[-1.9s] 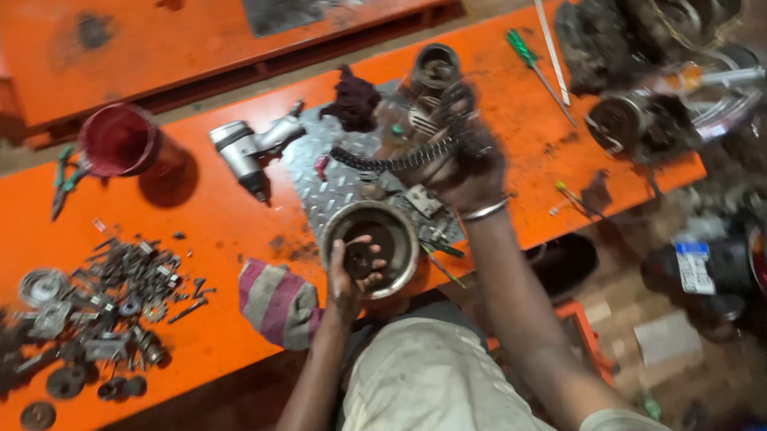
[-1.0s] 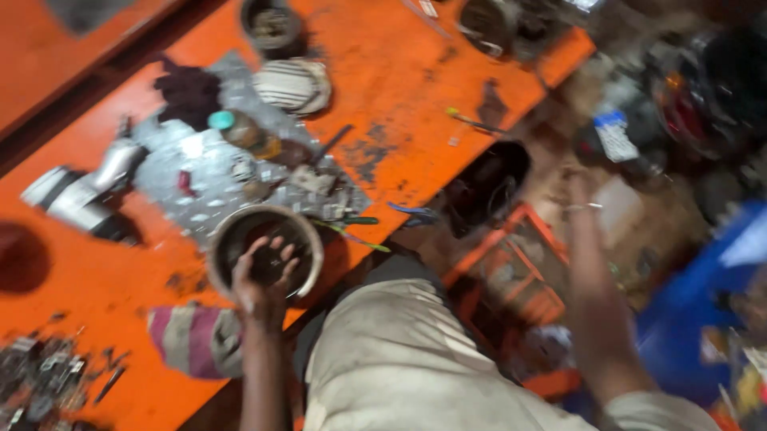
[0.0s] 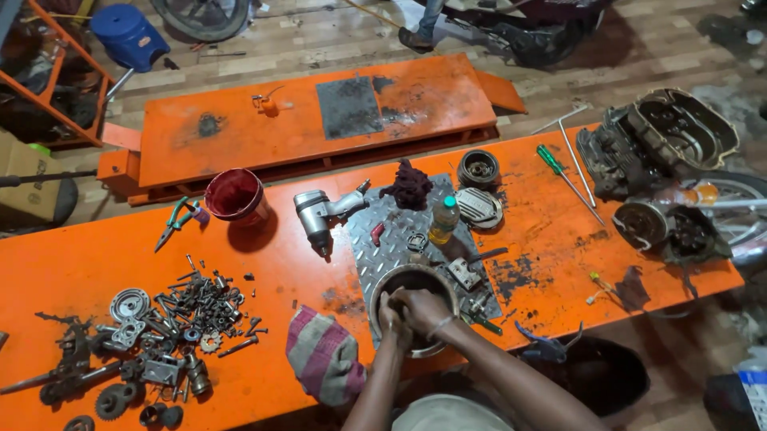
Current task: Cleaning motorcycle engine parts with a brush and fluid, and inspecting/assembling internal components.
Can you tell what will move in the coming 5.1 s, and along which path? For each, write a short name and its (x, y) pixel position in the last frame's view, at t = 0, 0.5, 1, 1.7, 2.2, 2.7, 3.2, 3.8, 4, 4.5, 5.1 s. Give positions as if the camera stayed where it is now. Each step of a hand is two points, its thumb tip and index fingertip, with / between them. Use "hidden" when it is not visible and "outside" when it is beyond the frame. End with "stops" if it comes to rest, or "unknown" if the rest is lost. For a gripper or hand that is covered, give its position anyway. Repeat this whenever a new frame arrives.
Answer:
small metal sprocket gear: (388, 301) (387, 293) (386, 284) (409, 294) (409, 293) (416, 293) (413, 290) (417, 286) (423, 289) (423, 286) (423, 296)
left hand: (382, 294)/(401, 289) (389, 284)/(399, 283) (394, 273)/(390, 269) (397, 287)/(395, 289) (392, 277)/(397, 292) (406, 282)/(407, 279) (400, 282)/(402, 273) (403, 278)/(408, 281) (419, 288)/(413, 274) (396, 276)/(416, 277) (415, 287)/(416, 281)
right hand: (402, 309)/(394, 301) (402, 317)/(390, 303) (409, 303)/(399, 292) (411, 279)/(409, 275) (410, 283)/(407, 277) (417, 281)/(415, 271) (415, 284)/(412, 268) (421, 291)/(417, 270) (425, 277)/(418, 274) (414, 297)/(427, 273) (427, 284)/(423, 273)

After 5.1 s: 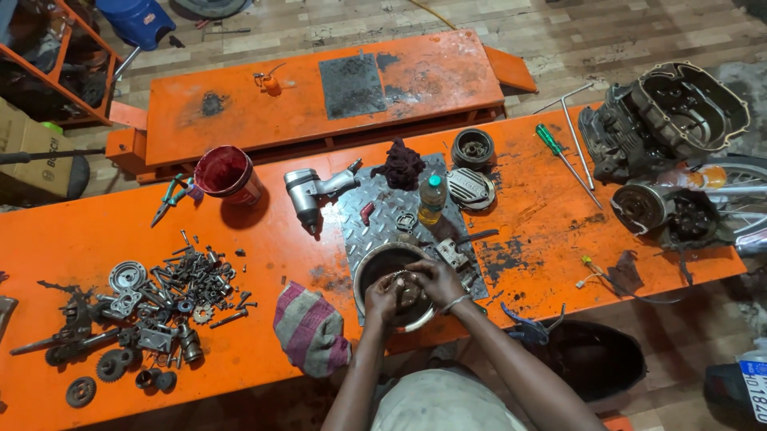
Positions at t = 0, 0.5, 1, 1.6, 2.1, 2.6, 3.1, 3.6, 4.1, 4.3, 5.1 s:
small metal sprocket gear: (406, 289) (401, 283) (395, 283) (381, 286) (385, 285) (378, 299) (389, 293) (391, 286) stops
green-headed toothbrush: hidden hidden hidden hidden (452, 307) (414, 283) (404, 298) (408, 291) (412, 310) (410, 306) (416, 300)
left hand: (400, 279)/(403, 274) (388, 264)/(392, 274) (369, 265)/(391, 262) (362, 274)/(376, 268) (368, 277)/(384, 265) (367, 285)/(369, 276) (366, 280)/(389, 269) (358, 271)/(394, 260) (360, 274)/(388, 265) (366, 274)/(390, 264) (367, 279)/(382, 264)
right hand: (410, 276)/(408, 266) (398, 266)/(404, 273) (411, 275)/(403, 268) (431, 267)/(428, 260) (460, 323)/(462, 313) (428, 298)/(417, 275) (422, 326)/(407, 296) (424, 322)/(410, 292) (426, 331)/(410, 299) (423, 331)/(410, 300) (431, 330)/(420, 304)

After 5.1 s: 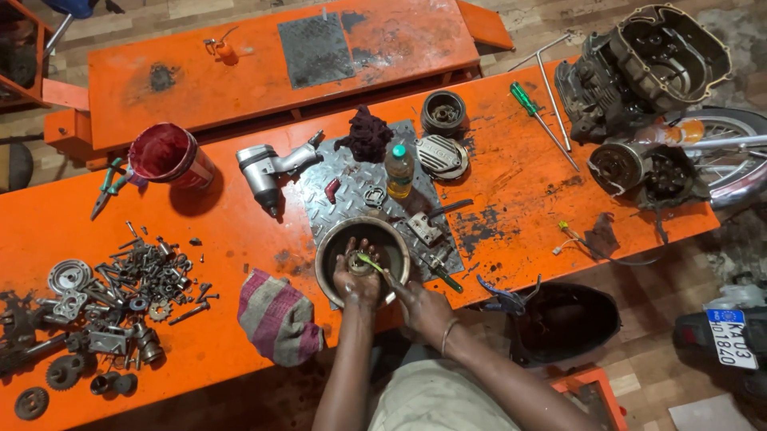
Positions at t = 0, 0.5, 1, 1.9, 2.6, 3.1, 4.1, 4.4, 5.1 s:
left hand: (338, 256)/(353, 239) (325, 256)/(346, 239) (333, 254)/(358, 237) (342, 247)/(377, 232) (337, 254)/(362, 237) (340, 244)/(356, 237) (330, 247)/(365, 229) (326, 250)/(361, 232) (326, 257)/(358, 244)
right hand: (404, 305)/(391, 280) (412, 315)/(397, 285) (405, 303)/(392, 273) (403, 311)/(391, 285) (402, 316)/(382, 282) (398, 294)/(386, 264) (409, 318)/(393, 285) (414, 315)/(399, 286) (412, 312)/(396, 280)

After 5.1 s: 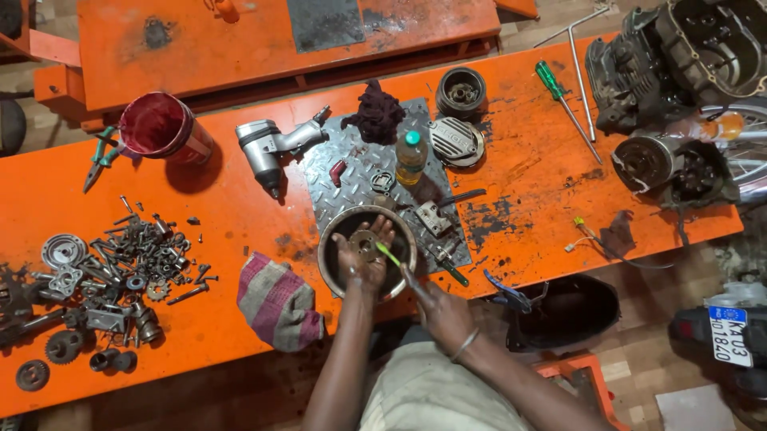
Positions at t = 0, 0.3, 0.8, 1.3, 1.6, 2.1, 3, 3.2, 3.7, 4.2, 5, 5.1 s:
small metal sprocket gear: (364, 245) (363, 241) (375, 239) (378, 251) (376, 248) (362, 245) (366, 250) (362, 252) (369, 249) (381, 251) (364, 250) (363, 249)
green-headed toothbrush: (399, 265) (399, 260) (389, 232) (388, 258) (390, 251) (380, 266) (397, 235) (387, 247) (365, 277) (383, 249) (382, 253) (389, 259)
left hand: (331, 236)/(365, 224) (328, 234)/(368, 215) (347, 226)/(385, 211) (350, 229)/(382, 215) (339, 225)/(383, 211) (325, 224)/(359, 213) (345, 239)/(368, 223) (344, 240)/(346, 229) (346, 241)/(369, 227) (360, 236)/(378, 230) (334, 239)/(367, 220) (332, 240)/(366, 218)
right hand: (418, 296)/(404, 263) (421, 293)/(406, 259) (408, 275)/(395, 242) (413, 293)/(398, 267) (407, 291)/(393, 258) (409, 301)/(389, 265) (421, 266)/(404, 239) (409, 262)/(404, 255) (401, 309)/(383, 276) (412, 284)/(404, 251) (411, 295)/(392, 263) (416, 297)/(393, 263)

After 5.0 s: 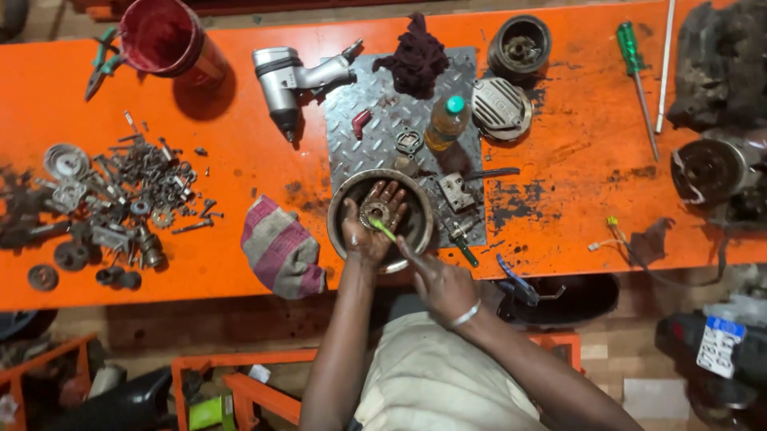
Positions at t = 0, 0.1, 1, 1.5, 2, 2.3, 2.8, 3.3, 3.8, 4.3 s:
small metal sprocket gear: (375, 214) (374, 213) (362, 212) (373, 224) (397, 210) (407, 208) (394, 188) (387, 188) (383, 179) (390, 178)
green-headed toothbrush: (397, 241) (402, 246) (407, 221) (402, 228) stops
plastic bottle with green cap: (447, 125) (447, 125) (447, 125) (447, 125) (473, 117) (509, 133) (484, 240) (496, 268) (513, 254) (505, 261)
left hand: (345, 197)/(384, 182) (342, 198)/(383, 180) (368, 208)/(367, 196) (362, 200)/(371, 207) (415, 215)/(408, 197) (416, 191)/(414, 196) (413, 201)/(393, 173) (407, 184)/(387, 182) (399, 191)/(387, 163) (378, 165)/(386, 181)
right hand: (415, 276)/(403, 242) (420, 278)/(404, 240) (428, 234)/(419, 204) (421, 228)/(424, 207) (434, 143)/(441, 100) (506, 144)/(517, 120) (451, 251)/(488, 214) (459, 258)/(487, 221) (501, 264)/(518, 237) (492, 272)/(507, 243)

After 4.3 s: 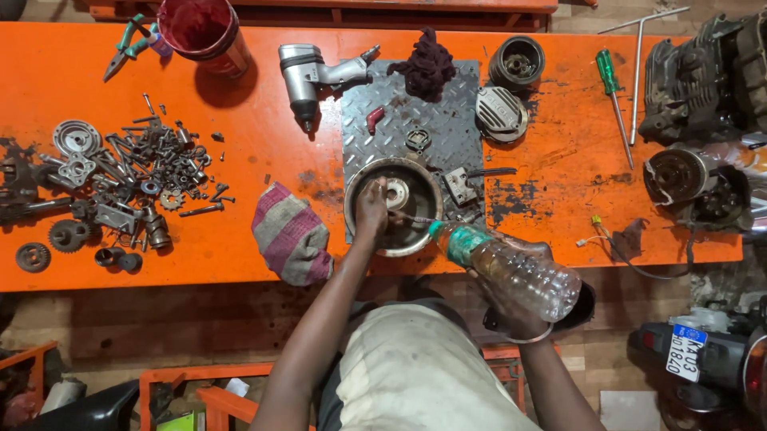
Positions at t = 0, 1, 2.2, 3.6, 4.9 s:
plastic bottle with green cap: (509, 267) (517, 264) (514, 266) (493, 279) (549, 209)
left hand: (383, 180)/(389, 196) (381, 184)/(397, 187) (405, 180)/(397, 191) (420, 208)/(399, 198) (386, 184)/(392, 187)
right hand: (495, 279)/(509, 252) (489, 268)/(499, 243) (494, 272)/(491, 254) (489, 268)/(488, 253) (567, 210)/(546, 195)

